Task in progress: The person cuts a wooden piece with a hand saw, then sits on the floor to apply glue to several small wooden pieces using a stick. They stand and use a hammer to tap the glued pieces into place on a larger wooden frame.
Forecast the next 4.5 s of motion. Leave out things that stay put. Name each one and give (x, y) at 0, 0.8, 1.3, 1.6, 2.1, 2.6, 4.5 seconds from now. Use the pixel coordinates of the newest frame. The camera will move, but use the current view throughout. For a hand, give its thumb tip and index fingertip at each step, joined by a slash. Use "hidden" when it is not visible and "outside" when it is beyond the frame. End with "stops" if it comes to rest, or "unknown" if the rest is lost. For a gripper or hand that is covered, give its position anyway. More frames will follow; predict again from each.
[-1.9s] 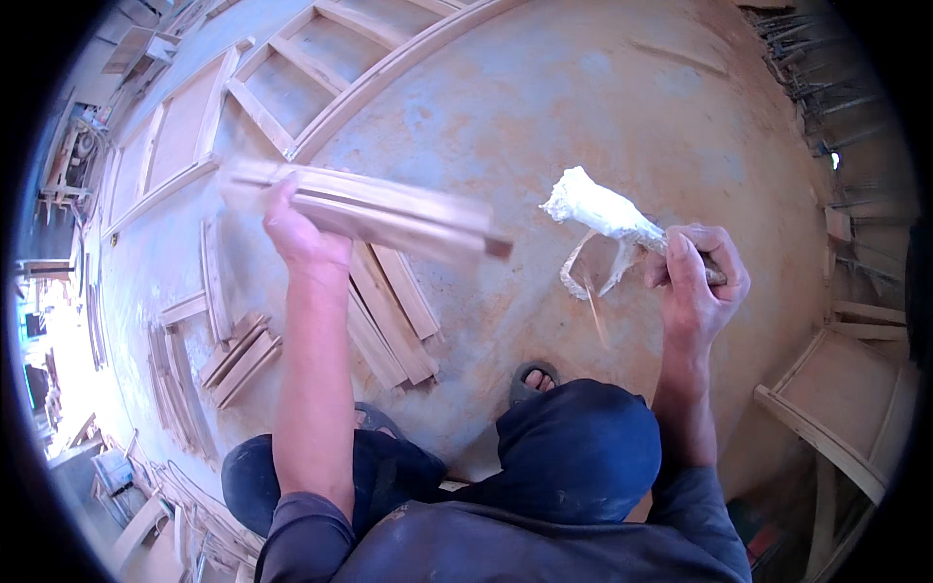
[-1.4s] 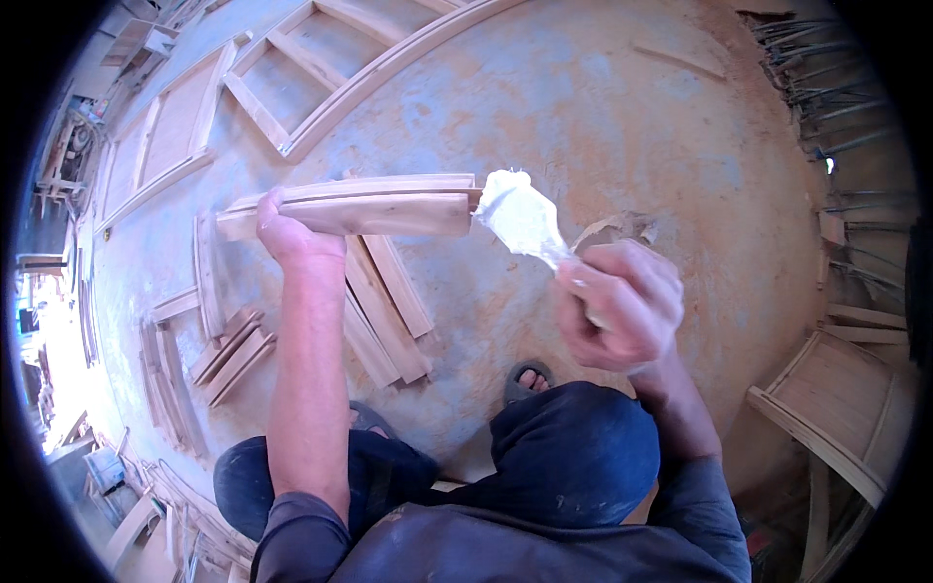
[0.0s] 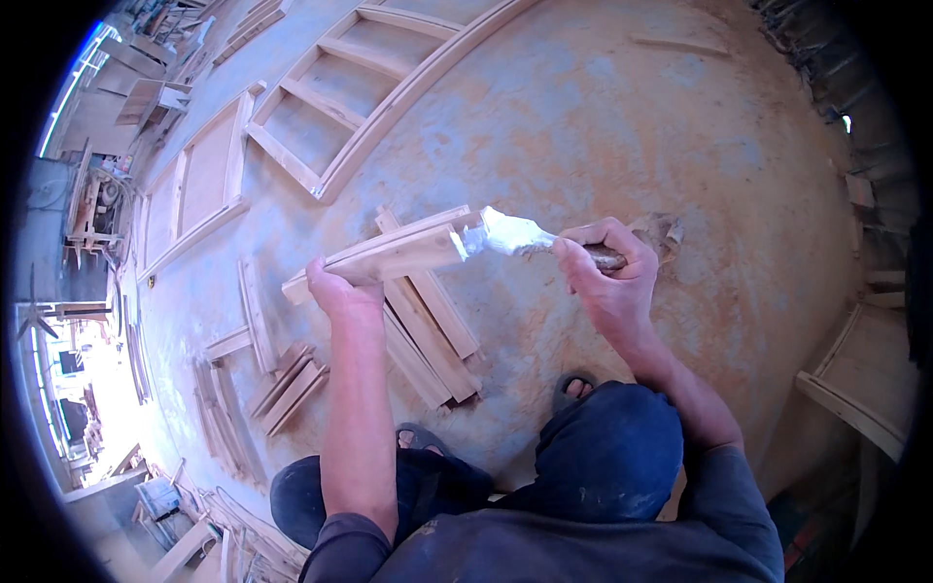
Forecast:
glue-coated brush: (542, 242) (571, 252) (609, 237) (639, 243) (667, 257) (645, 254) (608, 211)
grooved wooden rail with tenons: (382, 254) (376, 266) (400, 261) (440, 240) (329, 254) (323, 285) (323, 285)
grooved wooden rail with tenons: (433, 296) (433, 296) (433, 296) (433, 296) (433, 296) (433, 296) (458, 272)
left hand: (318, 252)/(340, 235) (294, 255)/(322, 230) (342, 228)/(357, 218) (432, 207)/(432, 207) (350, 256)/(328, 229) (408, 242)/(386, 249) (496, 267)/(496, 243)
right hand: (560, 243)/(562, 243) (618, 232)/(614, 257) (646, 235)/(635, 255) (669, 253)/(658, 258) (690, 266)/(680, 268) (670, 257)/(655, 259) (639, 197)/(643, 207)

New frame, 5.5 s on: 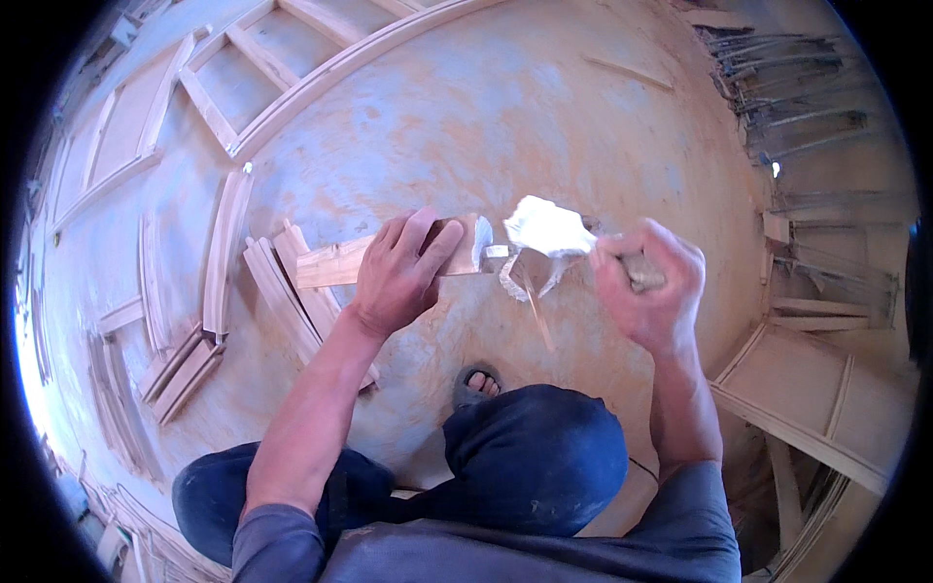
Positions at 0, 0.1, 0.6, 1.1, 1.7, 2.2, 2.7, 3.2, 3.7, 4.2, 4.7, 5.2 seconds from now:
glue-coated brush: (574, 240) (567, 242) (583, 223) (572, 211) (529, 230) (464, 237) (454, 240) (513, 231) (450, 247) (466, 245) (466, 254) (497, 237)
grooved wooden rail with tenons: (394, 257) (399, 255) (391, 189) (351, 244) (334, 202) (309, 209) (288, 218) (306, 211) (300, 215) (306, 209) (301, 215) (333, 230)
left hand: (436, 259)/(458, 224) (440, 261)/(462, 230) (404, 207)/(376, 145) (338, 209)/(336, 203) (269, 187)/(273, 185) (256, 190)/(257, 193) (242, 193)/(247, 195) (254, 181)/(281, 171) (243, 195)/(274, 177) (240, 189)/(269, 169) (255, 192)/(275, 181) (351, 220)/(347, 223)
right hand: (604, 255)/(610, 256) (596, 241)/(599, 246) (621, 225)/(618, 235) (622, 222)/(611, 241) (561, 225)/(561, 231) (459, 271)/(462, 263) (446, 274)/(452, 266) (561, 238)/(538, 228) (481, 278)/(467, 260) (505, 232)/(485, 237) (493, 254)/(480, 253) (525, 235)/(519, 238)

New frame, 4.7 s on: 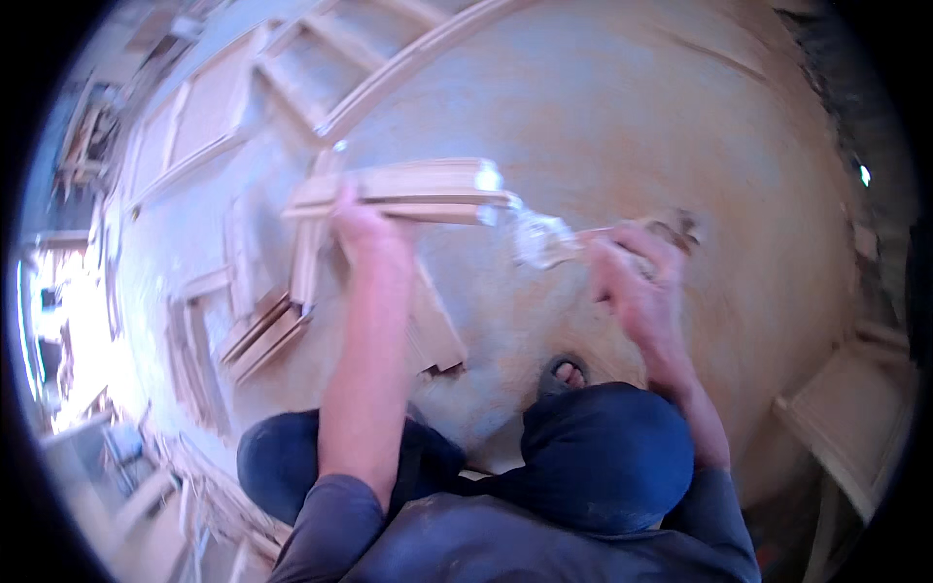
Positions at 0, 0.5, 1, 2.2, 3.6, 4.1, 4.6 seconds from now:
glue-coated brush: (569, 245) (600, 228) (609, 225) (621, 254) (658, 153) (665, 221) (574, 257)
grooved wooden rail with tenons: (397, 192) (424, 209) (416, 204) (429, 221) stops
thick grooved wooden rail with tenons: (239, 259) (239, 259) (239, 259) (240, 246) (485, 183) (407, 206) (413, 235)
left hand: (347, 168)/(369, 157) (449, 198)/(444, 201) (444, 220)/(415, 215) (264, 274)/(262, 270) (430, 246)/(418, 163) (374, 211)/(413, 178) (382, 227)/(415, 207)
right hand: (597, 247)/(583, 245) (629, 228)/(622, 231) (649, 227)/(642, 230) (655, 251)/(653, 251) (676, 180)/(671, 164) (698, 265)/(679, 231) (614, 255)/(607, 244)

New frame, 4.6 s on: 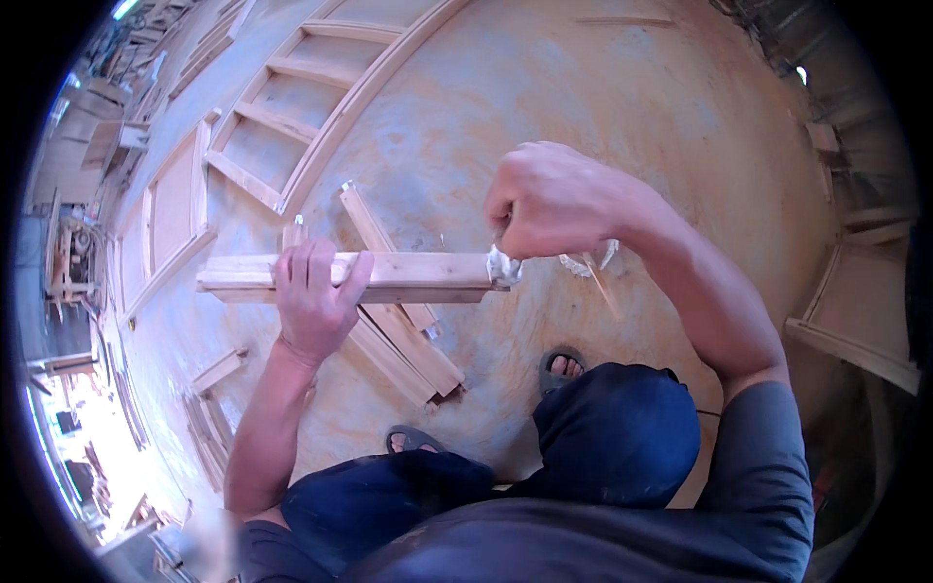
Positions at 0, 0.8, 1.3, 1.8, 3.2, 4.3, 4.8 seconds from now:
glue-coated brush: (504, 254) (528, 163) (458, 208) (454, 201) (462, 283) (573, 243) (553, 245)
thick grooved wooden rail with tenons: (354, 277) (307, 205) (302, 235) (295, 241) (325, 224) (259, 310) (259, 310)
left hand: (342, 280)/(362, 255) (292, 176)/(303, 177) (320, 202)/(298, 222) (288, 217)/(293, 210) (304, 216)/(333, 182) (253, 330)/(257, 349) (238, 357)/(242, 356)
right hand: (538, 239)/(532, 232) (587, 150)/(576, 163) (472, 206)/(481, 212) (478, 203)/(477, 199) (472, 263)/(475, 257) (599, 226)/(601, 231) (574, 230)/(577, 234)

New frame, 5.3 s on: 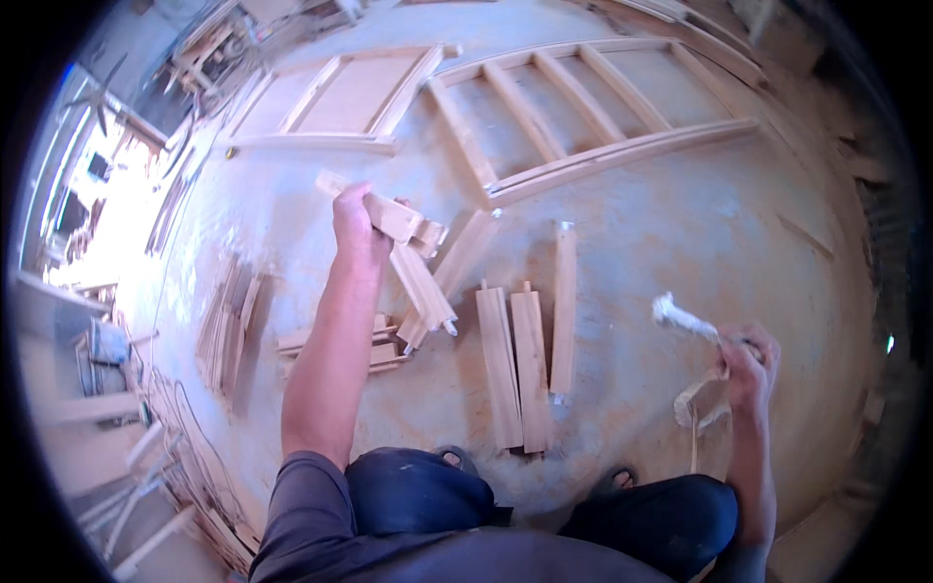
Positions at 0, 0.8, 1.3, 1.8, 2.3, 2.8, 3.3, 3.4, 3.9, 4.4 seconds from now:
glue-coated brush: (700, 326) (715, 367) (735, 336) (719, 358) (725, 365) (731, 404) (795, 331) (810, 322) (823, 347) (808, 384)
wide grooved wooden rail with tenons: (382, 213) (698, 230) (699, 265) (708, 296) (739, 325) (725, 326) (740, 287) (752, 282) (769, 342) (721, 318)
left hand: (367, 179)/(369, 183) (665, 198)/(587, 128) (630, 191)/(592, 151) (593, 214)/(614, 184) (600, 224)/(632, 212) (576, 216)/(613, 200) (659, 261)/(646, 198) (679, 276)/(673, 226) (698, 327)/(718, 285) (653, 287)/(688, 236)
right hand: (730, 344)/(724, 338) (724, 381)/(720, 366) (764, 341)/(757, 340) (746, 350)/(743, 359) (734, 374)/(729, 370) (738, 410)/(736, 405) (822, 357)/(814, 354) (836, 354)/(830, 350) (831, 372)/(831, 363) (811, 415)/(818, 406)

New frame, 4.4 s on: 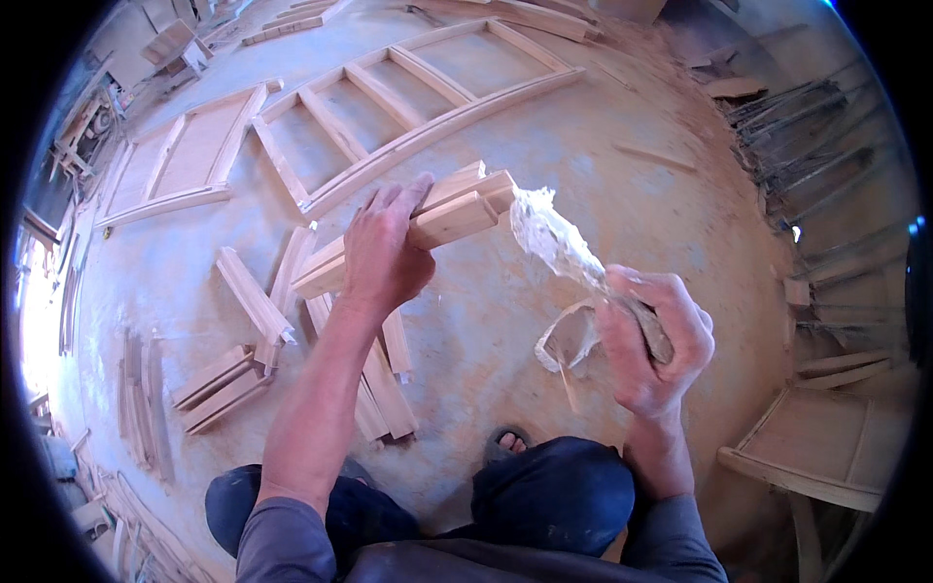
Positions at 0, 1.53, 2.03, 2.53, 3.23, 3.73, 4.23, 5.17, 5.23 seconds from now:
glue-coated brush: (583, 265) (559, 282) (575, 274) (532, 262) (493, 323) (508, 326) (517, 310) (435, 185) (453, 179)
thick grooved wooden rail with tenons: (254, 296) (254, 296) (254, 296) (254, 296) (254, 296) (254, 296) (240, 292) (342, 272) (344, 276)
wide grooved wooden rail with tenons: (408, 230) (376, 209) (362, 217) (352, 209) (317, 309) (240, 420) (226, 407) stops
left hand: (409, 238)/(426, 179) (422, 225)/(446, 212) (398, 225)/(418, 207) (380, 217)/(405, 183) (330, 312)/(348, 269) (232, 367)/(207, 364) (269, 289)/(257, 288) (340, 354)/(319, 286) (341, 356)/(321, 288)
right hand: (611, 299)/(615, 285) (579, 298)/(567, 287) (593, 298)/(584, 285) (576, 278)/(565, 274) (500, 315)/(506, 313) (518, 319)/(521, 322) (534, 307)/(535, 304) (445, 221)/(440, 200) (460, 217)/(457, 196)

